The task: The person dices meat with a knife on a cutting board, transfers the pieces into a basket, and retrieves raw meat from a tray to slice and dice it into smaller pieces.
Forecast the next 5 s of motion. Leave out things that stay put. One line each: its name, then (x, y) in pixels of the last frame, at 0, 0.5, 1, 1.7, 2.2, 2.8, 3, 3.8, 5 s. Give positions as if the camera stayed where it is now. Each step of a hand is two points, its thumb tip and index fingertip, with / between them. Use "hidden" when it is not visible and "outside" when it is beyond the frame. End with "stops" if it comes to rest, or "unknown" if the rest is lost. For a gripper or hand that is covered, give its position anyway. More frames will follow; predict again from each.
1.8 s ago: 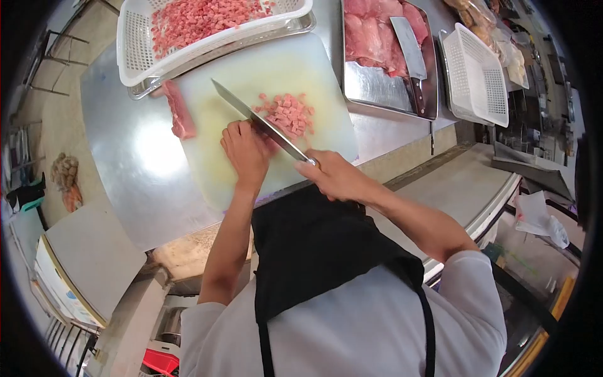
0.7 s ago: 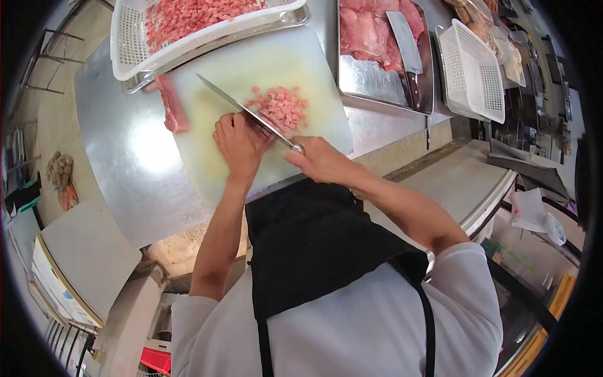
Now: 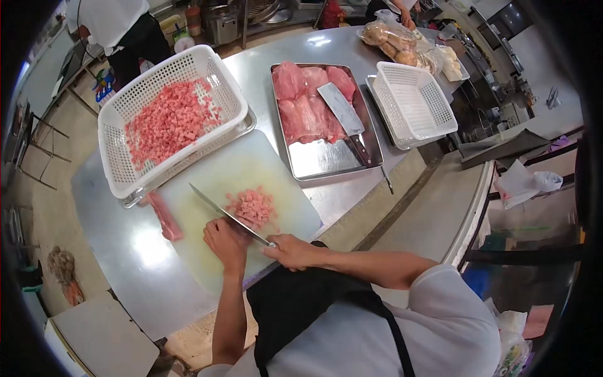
wooden-handled cleaver: (237, 221) (241, 214) (222, 217) (239, 228) (232, 227) (231, 228) (221, 223) (248, 220) (222, 220)
left hand: (239, 227)/(226, 223) (245, 226)/(227, 224) (235, 225)/(224, 221) (231, 226)/(223, 220) (238, 228)/(224, 221) (228, 230)/(223, 230) (230, 230)/(222, 231) (248, 229)/(235, 211) (223, 229)/(218, 220)
right hand: (259, 249)/(268, 252) (263, 237)/(269, 232) (248, 235)/(260, 233) (269, 257)/(279, 257) (257, 258)/(263, 257) (248, 246)/(256, 246) (243, 247)/(257, 246) (271, 237)/(271, 229) (250, 246)/(257, 238)

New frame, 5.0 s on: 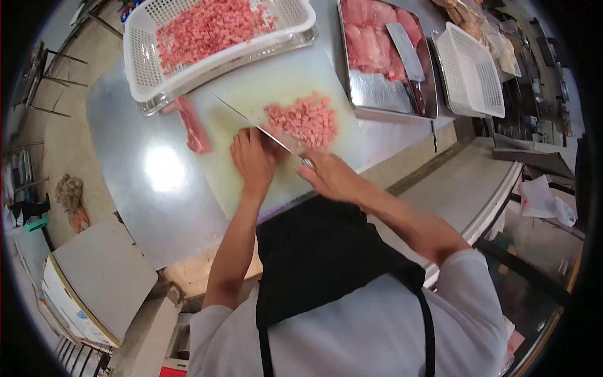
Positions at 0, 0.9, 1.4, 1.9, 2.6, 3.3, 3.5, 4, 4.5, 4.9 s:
wooden-handled cleaver: (266, 133) (267, 137) (257, 137) (250, 137) (243, 141) (257, 132) (268, 139) (275, 149) (337, 155) (324, 134)
pile of diced meat: (303, 121) (303, 121) (303, 121) (303, 121) (303, 121) (303, 121) (303, 121) (303, 121) (291, 125) (296, 128)
left hand: (262, 145)/(258, 134) (258, 142)/(256, 135) (254, 146)/(253, 139) (247, 151)/(249, 142) (244, 159)/(246, 150) (245, 150)/(243, 142) (251, 145)/(253, 136) (239, 151)/(230, 150) (252, 123)/(233, 101) (318, 148)/(288, 115)
right hand: (296, 167)/(302, 161) (292, 168)/(297, 160) (288, 174)/(295, 167) (276, 168)/(286, 162) (271, 172)/(284, 169) (287, 169)/(299, 171) (301, 175)/(316, 181) (316, 197)/(321, 183) (374, 202)/(379, 186) (336, 188)/(337, 177)

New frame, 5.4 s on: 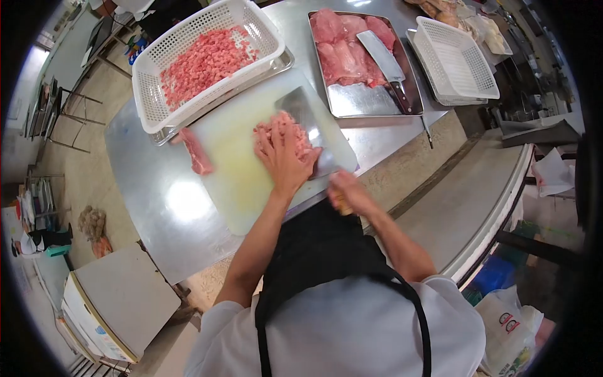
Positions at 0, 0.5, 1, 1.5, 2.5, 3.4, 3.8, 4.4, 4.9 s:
wooden-handled cleaver: (311, 135) (300, 137) (309, 115) (327, 132) (281, 118) (301, 133) (296, 142) (265, 140) (274, 144)
pile of diced meat: (285, 139) (277, 126) (217, 51) hidden hidden hidden hidden hidden hidden
thick strip of raw meat: (196, 152) (196, 152) (196, 152) (196, 152) (196, 152) (196, 152) (274, 151) stops
left hand: (312, 147)/(289, 121) (297, 132)/(278, 113) (225, 52)/(220, 54) (291, 167)/(284, 139) (170, 43)/(167, 41) (240, 167)/(238, 148) (253, 147)/(252, 143) stops
right hand: (330, 175)/(328, 181) (323, 183)/(316, 191) (336, 167)/(340, 169) (355, 176)/(350, 172) (315, 169)/(320, 169) (339, 157)/(343, 163) (339, 165)/(341, 164) (296, 157)/(305, 157) (307, 165)/(316, 161)

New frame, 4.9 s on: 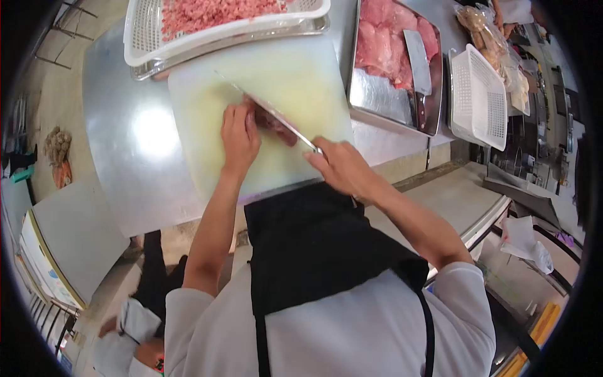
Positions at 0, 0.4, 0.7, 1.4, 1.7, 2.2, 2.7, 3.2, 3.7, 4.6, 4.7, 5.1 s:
wooden-handled cleaver: (278, 117) (267, 113) (268, 118) (261, 120) (251, 112) (289, 114) (306, 110) outside outside (312, 134) (307, 136) (284, 119)
thick strip of raw meat: (273, 123) (267, 113) (272, 117) (265, 113) (266, 116) (278, 126) (283, 128) (304, 125) (304, 125) (299, 133) (296, 133) (285, 126)
thin strip of raw meat: hidden hidden hidden hidden hidden hidden hidden (242, 134) (214, 139) (210, 132) stops
left hand: (248, 114)/(251, 107) (246, 115)/(247, 112) (247, 114)/(249, 109) (243, 122)/(245, 116) (244, 119)/(246, 114) (247, 114)/(242, 110) (254, 105)/(237, 106) (230, 114)/(216, 110) (194, 121)/(178, 117) (271, 120)/(270, 110) (268, 120)/(268, 111) (264, 125)/(266, 112)
right hand: (310, 155)/(318, 152) (297, 150)/(304, 142) (302, 160)/(311, 151) (296, 159)/(304, 149) (284, 152)/(293, 139) (320, 161)/(327, 155) (331, 161)/(337, 149) (350, 345)/(337, 326) (409, 369)/(417, 336) (350, 183)/(346, 175) (345, 183)/(342, 177) (318, 165)/(322, 160)

